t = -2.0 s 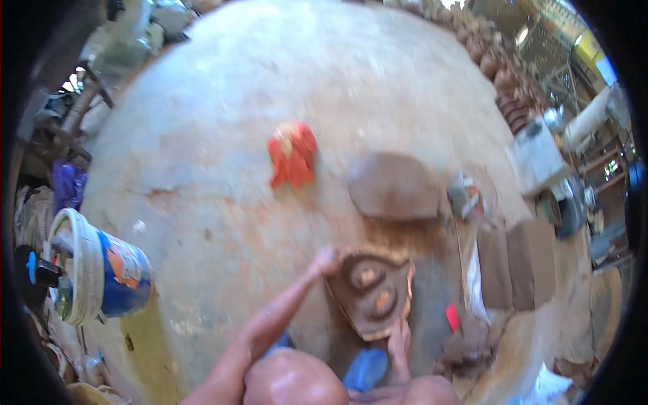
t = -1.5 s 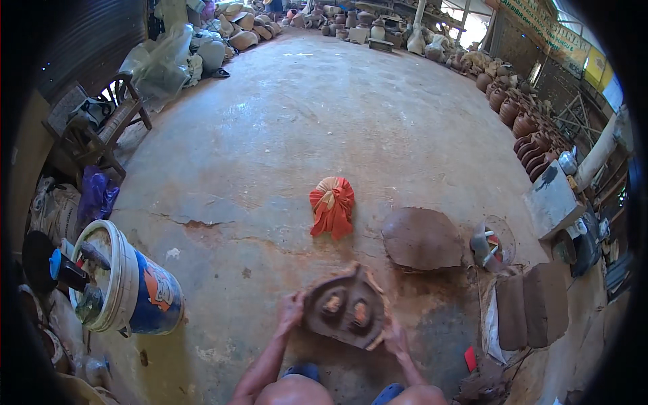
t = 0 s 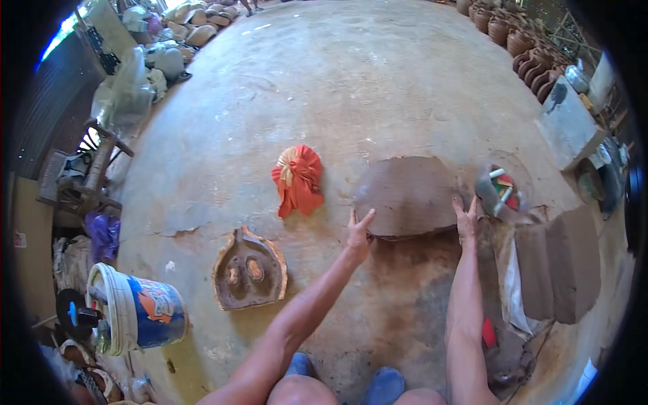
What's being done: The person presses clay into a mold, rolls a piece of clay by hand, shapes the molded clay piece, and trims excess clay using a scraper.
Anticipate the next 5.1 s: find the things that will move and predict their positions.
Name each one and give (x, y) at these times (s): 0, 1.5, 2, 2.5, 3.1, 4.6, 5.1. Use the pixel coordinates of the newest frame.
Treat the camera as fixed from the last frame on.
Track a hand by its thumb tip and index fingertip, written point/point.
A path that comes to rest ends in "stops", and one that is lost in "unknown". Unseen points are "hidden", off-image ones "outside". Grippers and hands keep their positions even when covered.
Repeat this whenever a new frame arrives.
clay slab draped over a mold: (409, 197) (379, 319) (379, 320) (379, 315) (381, 317) stops
left hand: (371, 211)/(357, 206) (324, 309)/(328, 300) (319, 319)/(326, 310) (317, 289)/(322, 294) (348, 279)/(346, 256) (340, 297)/(342, 274) (345, 311)/(331, 282)
right hand: (449, 200)/(474, 193) (462, 310)/(475, 302) (458, 311)/(468, 302) (458, 289)/(453, 282) (435, 286)/(443, 277) (438, 297)/(454, 278) (429, 317)/(445, 303)

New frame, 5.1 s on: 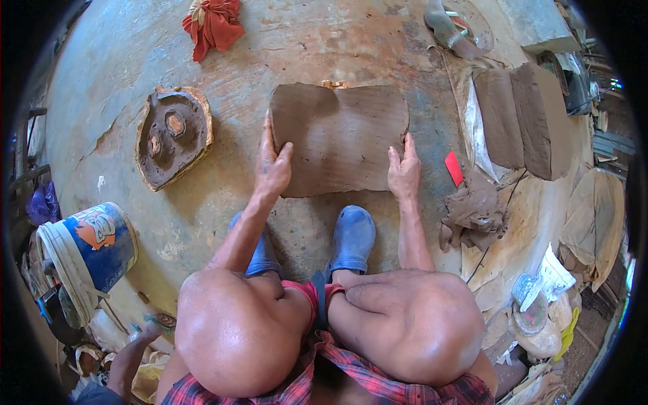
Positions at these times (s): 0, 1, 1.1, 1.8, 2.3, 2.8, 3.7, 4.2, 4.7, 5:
clay slab draped over a mold: (338, 139) (351, 132) (347, 126) (349, 133) (352, 132) (349, 95) (322, 81) (319, 85) (352, 133) (342, 131)
left hand: (291, 143)/(269, 113) (309, 139)/(275, 108) (310, 138)/(276, 106) (309, 136)/(280, 105) (310, 134)/(282, 103) (322, 129)/(287, 97) (320, 122)/(291, 88) (318, 121)/(292, 90) (306, 137)/(296, 114) (293, 142)/(276, 118)
right hand: (392, 148)/(407, 133) (396, 145)/(410, 132) (396, 144)/(410, 130) (401, 140)/(416, 127) (402, 138)/(417, 125) (409, 123)/(423, 112) (403, 105)/(418, 91) (404, 108)/(419, 94) (397, 138)/(412, 123) (394, 133)/(405, 119)

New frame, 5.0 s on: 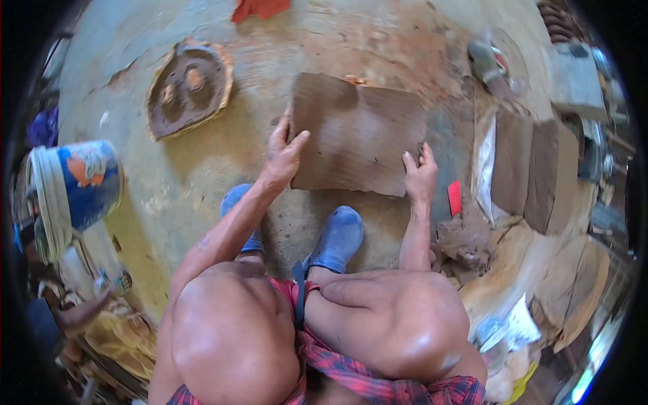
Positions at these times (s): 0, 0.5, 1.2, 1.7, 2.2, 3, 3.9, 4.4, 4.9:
clay slab draped over a mold: (356, 135) (360, 142) (362, 137) (361, 143) (369, 117) (349, 137) (349, 140) (352, 138) (358, 138)
left hand: (306, 132)/(296, 104) (310, 143)/(300, 110) (317, 143)/(308, 110) (331, 137)/(320, 102) (314, 140)/(307, 111) (299, 152)/(288, 129) (282, 147)/(287, 145) (281, 149)/(299, 147) (263, 135)/(294, 136)
right hand: (405, 151)/(420, 140) (345, 136)/(367, 89) (343, 119)/(364, 77) (344, 132)/(367, 100) (332, 132)/(346, 111) (297, 133)/(314, 103) (300, 89)/(353, 70) (279, 123)/(314, 77) (277, 164)/(279, 115)

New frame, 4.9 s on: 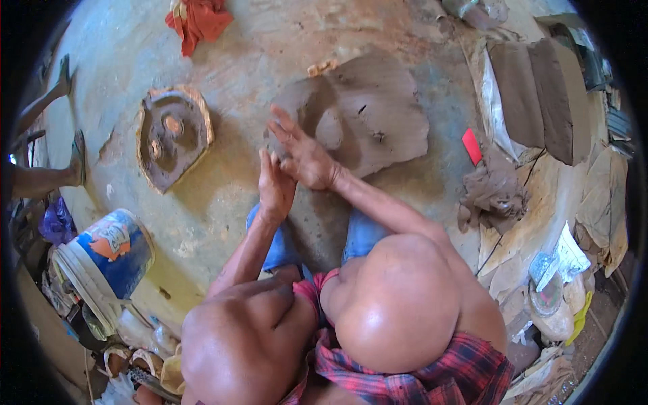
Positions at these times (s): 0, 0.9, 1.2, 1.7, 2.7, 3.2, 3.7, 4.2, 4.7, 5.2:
clay slab draped over a mold: (349, 119) (352, 121) (354, 120) (350, 117) (336, 119) (338, 117) (344, 119) stops
left hand: (255, 150)/(286, 138) (254, 146)/(274, 129) (250, 152)/(271, 132) (251, 137)/(265, 118) (253, 121)/(264, 107) (258, 130)/(268, 112) (259, 150)/(267, 129) (275, 152)/(262, 135) (318, 171)/(289, 146) (318, 171)/(281, 143)
right hand: (276, 177)/(259, 130) (311, 175)/(314, 108) (356, 122)/(395, 86) (414, 112)/(396, 75) (361, 61)/(335, 80) (394, 101)/(374, 81) (370, 127)/(393, 94) (398, 118)/(437, 106) (388, 148)/(412, 134) (393, 134)/(419, 124)

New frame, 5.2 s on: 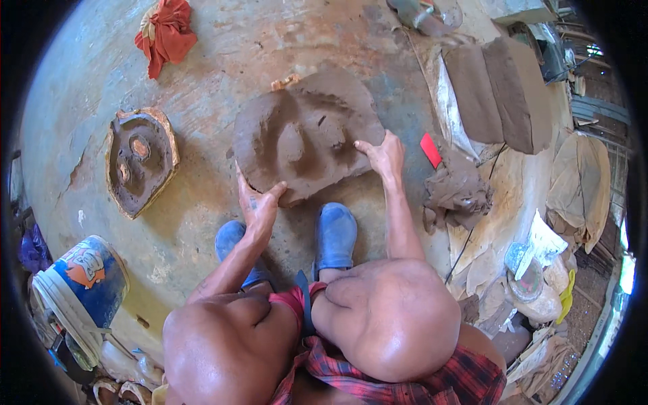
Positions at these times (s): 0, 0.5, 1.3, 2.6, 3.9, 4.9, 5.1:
left hand: (285, 186)/(247, 160) (284, 183)/(239, 158) (284, 181)/(235, 156) (261, 160)/(216, 134) (250, 134)/(222, 93) (246, 127)/(225, 85) (246, 129)/(225, 88)
right hand: (357, 145)/(382, 133) (355, 133)/(388, 124) (343, 114)/(377, 110) (318, 103)/(349, 80) (331, 102)/(347, 90) (333, 97)/(332, 71) (323, 102)/(327, 75)

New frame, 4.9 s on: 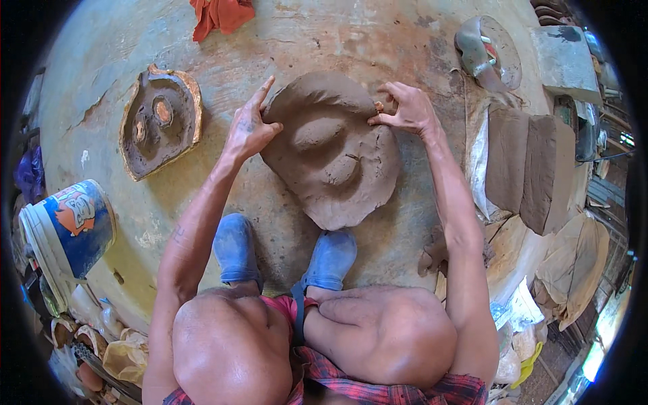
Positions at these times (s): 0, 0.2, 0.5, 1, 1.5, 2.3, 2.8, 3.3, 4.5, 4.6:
left hand: (281, 124)/(272, 74) (281, 125)/(271, 76) (290, 125)/(273, 75) (295, 119)/(276, 79) (307, 112)/(280, 99) (300, 119)/(284, 82) (287, 127)/(273, 109) (287, 125)/(275, 112) (292, 137)/(275, 107) (292, 138)/(274, 107)
right hand: (376, 120)/(384, 93) (366, 123)/(378, 95) (354, 121)/(379, 104) (339, 115)/(379, 91) (329, 109)/(374, 73) (314, 109)/(341, 56) (301, 110)/(318, 48) (296, 113)/(301, 50) (333, 111)/(378, 68) (340, 112)/(390, 80)

